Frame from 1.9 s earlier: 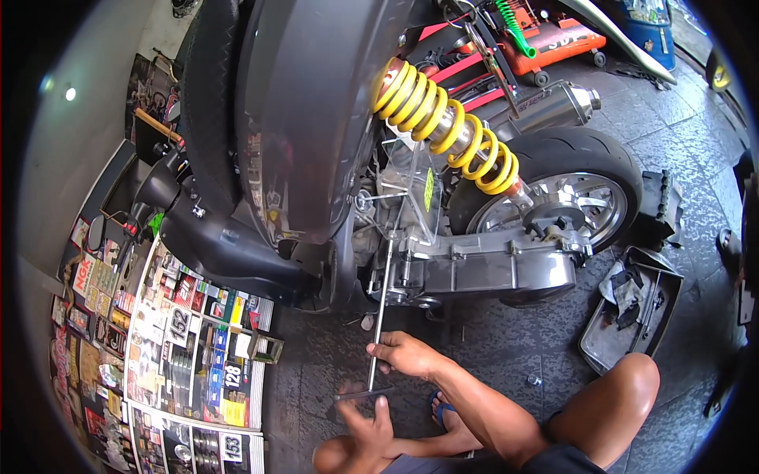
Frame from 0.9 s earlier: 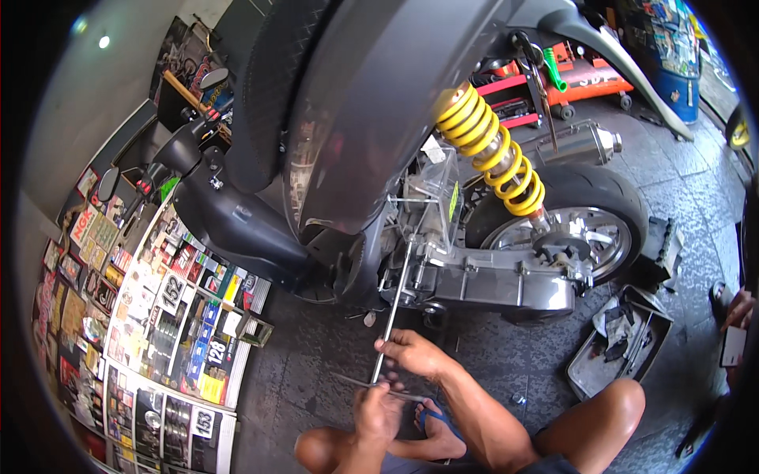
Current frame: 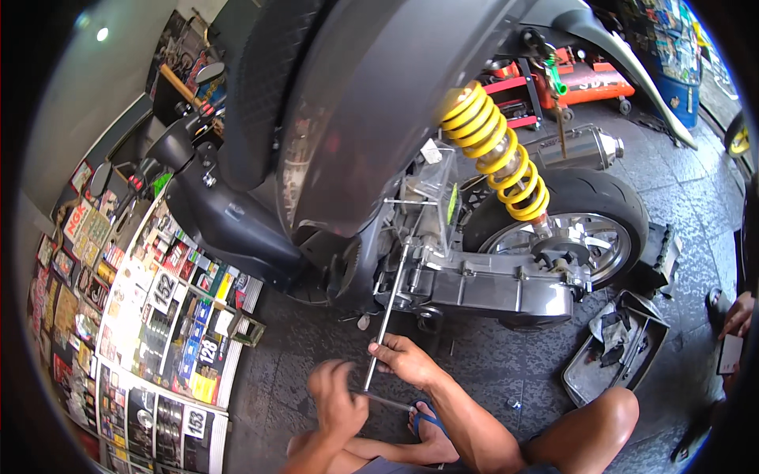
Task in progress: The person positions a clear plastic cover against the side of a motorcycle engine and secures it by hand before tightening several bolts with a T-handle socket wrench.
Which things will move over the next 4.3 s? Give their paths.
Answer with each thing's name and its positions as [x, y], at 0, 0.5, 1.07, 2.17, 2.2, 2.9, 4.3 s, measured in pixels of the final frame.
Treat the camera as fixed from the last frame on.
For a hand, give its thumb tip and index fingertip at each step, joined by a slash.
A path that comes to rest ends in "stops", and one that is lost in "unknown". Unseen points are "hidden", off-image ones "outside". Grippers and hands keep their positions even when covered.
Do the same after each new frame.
left hand: [360, 379]/[352, 370] [374, 382]/[378, 364] [371, 384]/[382, 382] [376, 389]/[382, 377] [383, 389]/[381, 377] [385, 386]/[379, 376] [376, 379]/[368, 362]

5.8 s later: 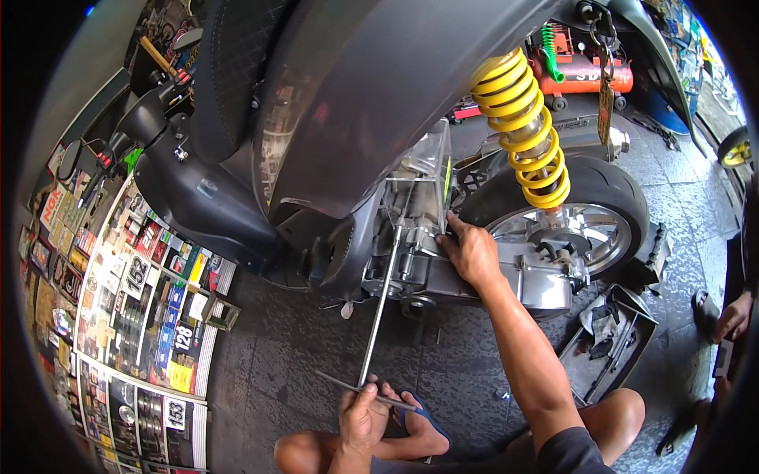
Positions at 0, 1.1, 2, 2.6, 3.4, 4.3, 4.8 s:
metal T-handle socket wrench: [381, 308] [366, 305] [370, 287] [372, 275] [361, 273] [369, 273] [372, 275]
left hand: [370, 383]/[378, 375] [385, 377]/[366, 361] [367, 382]/[353, 386] [341, 365]/[362, 381] [326, 364]/[341, 376] [328, 352]/[344, 359] [342, 357]/[354, 368]
right hand: [444, 236]/[452, 211] [428, 235]/[431, 219] [435, 232]/[436, 211] [430, 231]/[430, 218] stops

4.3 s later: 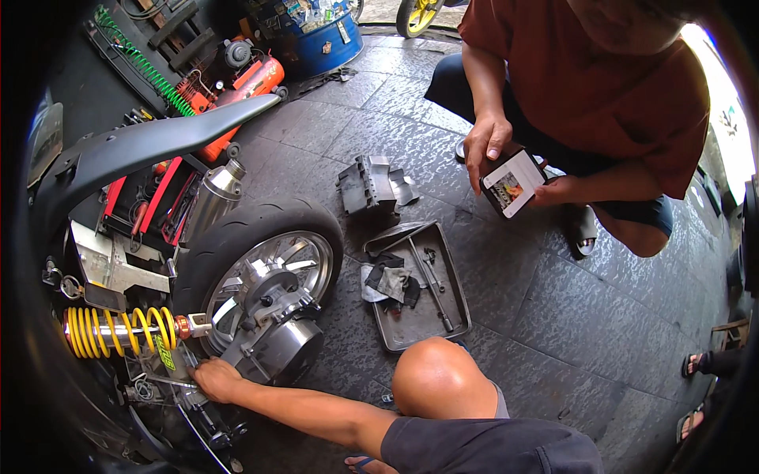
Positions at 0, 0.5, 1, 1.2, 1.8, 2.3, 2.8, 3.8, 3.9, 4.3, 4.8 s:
metal T-handle socket wrench: [204, 443] [204, 444] [217, 460] [216, 454] [211, 449] [210, 452] [213, 451] [229, 456] [230, 457] [228, 456] [231, 462]

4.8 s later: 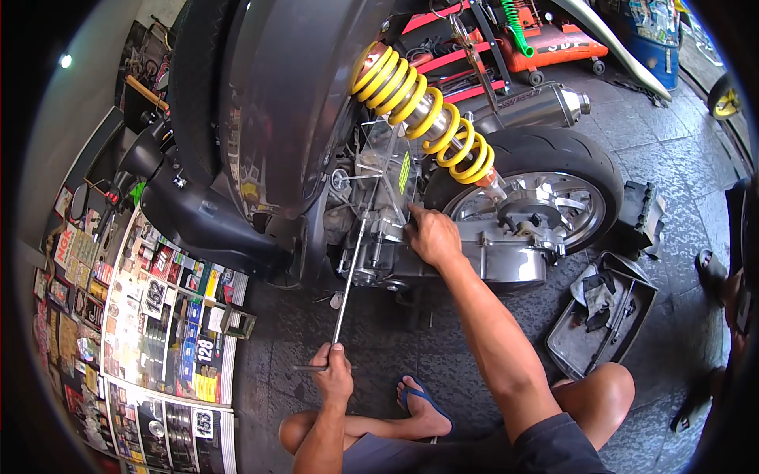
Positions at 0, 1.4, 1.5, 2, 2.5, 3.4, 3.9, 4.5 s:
left hand: [337, 340]/[343, 357] [340, 358]/[337, 354] [345, 360]/[341, 347] [348, 360]/[345, 348] [344, 346]/[358, 350] [357, 349]/[366, 354] [353, 350]/[354, 351] [363, 356]/[342, 342]
right hand: [412, 225]/[414, 204] [343, 292]/[337, 307] [344, 291]/[338, 306] [343, 292]/[337, 306] [380, 255]/[391, 250] [411, 222]/[417, 197] stops

